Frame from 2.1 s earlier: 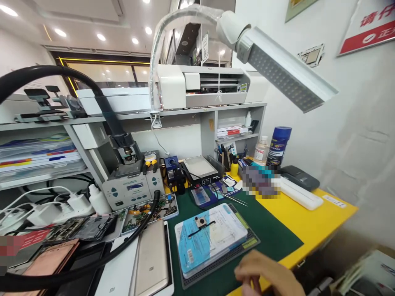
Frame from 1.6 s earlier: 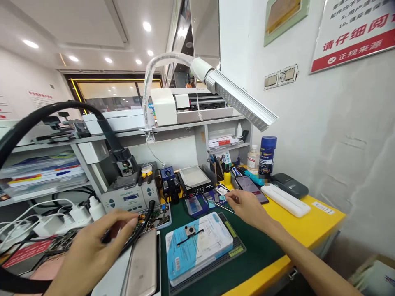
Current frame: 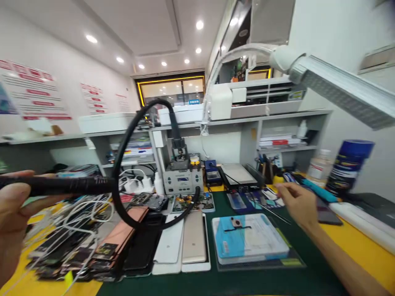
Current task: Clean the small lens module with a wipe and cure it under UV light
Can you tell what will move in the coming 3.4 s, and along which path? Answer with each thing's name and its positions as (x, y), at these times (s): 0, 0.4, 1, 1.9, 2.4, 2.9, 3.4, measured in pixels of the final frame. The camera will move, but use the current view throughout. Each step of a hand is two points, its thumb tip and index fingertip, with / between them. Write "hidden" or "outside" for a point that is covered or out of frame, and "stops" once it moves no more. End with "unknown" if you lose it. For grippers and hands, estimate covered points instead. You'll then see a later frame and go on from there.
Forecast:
black flashlight with wrist strap: hidden (189, 195) (255, 184) (254, 194) (248, 187) (239, 183) (239, 181)
right hand: (278, 185)/(275, 189) (247, 211)/(237, 199) (267, 200)/(251, 182) (260, 175)/(242, 183) (252, 168)/(247, 184) (228, 172)/(232, 185) (227, 174)/(235, 186)

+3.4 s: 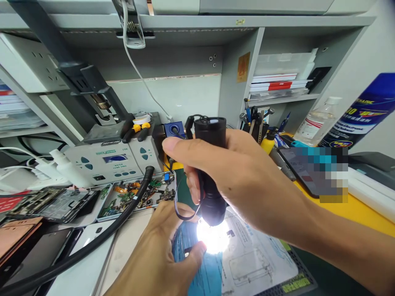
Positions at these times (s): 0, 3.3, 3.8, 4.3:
black flashlight with wrist strap: (212, 170) hidden (190, 191) (191, 191)
small white wipe: hidden (256, 188) (245, 212) (242, 222)
right hand: (174, 148)/(197, 193) (252, 181)/(254, 185) (255, 212)/(239, 214) (231, 232)/(227, 229)

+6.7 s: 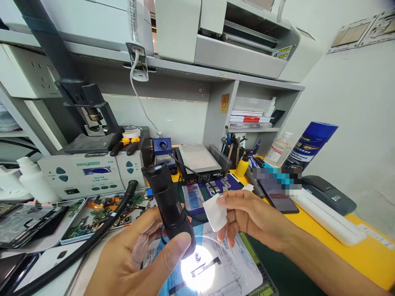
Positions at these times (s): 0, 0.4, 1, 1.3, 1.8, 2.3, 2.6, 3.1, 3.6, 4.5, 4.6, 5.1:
black flashlight with wrist strap: hidden (171, 210) (171, 210) (171, 210) (170, 209) (169, 205) (169, 206) (170, 205) (176, 208) (179, 205) stops
small white wipe: (215, 212) (213, 212) (218, 218) (219, 217) (222, 212) (216, 221) (220, 216) (218, 215) (206, 233) (203, 234) stops
right hand: (216, 201)/(214, 212) (211, 211)/(218, 215) (214, 214)/(212, 221) (224, 213)/(209, 220) (215, 224)/(213, 214) (213, 225)/(208, 219) (213, 218)/(217, 219) (211, 219)/(215, 223) (200, 238)/(205, 245) (199, 239)/(206, 247) (200, 241)/(207, 249) (198, 240)/(202, 249)

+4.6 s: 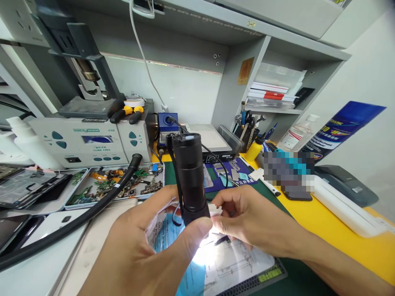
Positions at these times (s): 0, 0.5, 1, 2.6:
small white wipe: (215, 214) (212, 211) (214, 213) (216, 224)
left hand: (210, 214)/(197, 186) (213, 210)/(193, 183) (202, 218)/(191, 183) (206, 215)/(198, 188)
right hand: (210, 220)/(217, 228) (208, 218)/(212, 228) (210, 220)/(216, 227) (218, 226)/(223, 230)

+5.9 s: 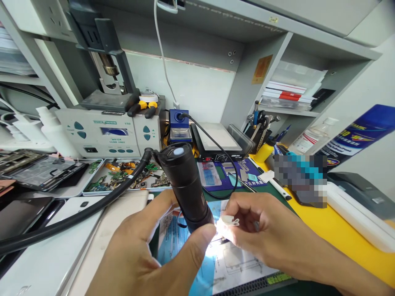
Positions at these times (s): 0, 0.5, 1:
small white wipe: (226, 224) (223, 215) (219, 211)
right hand: (228, 226)/(234, 232) (221, 215)/(222, 226) (215, 218)/(219, 225)

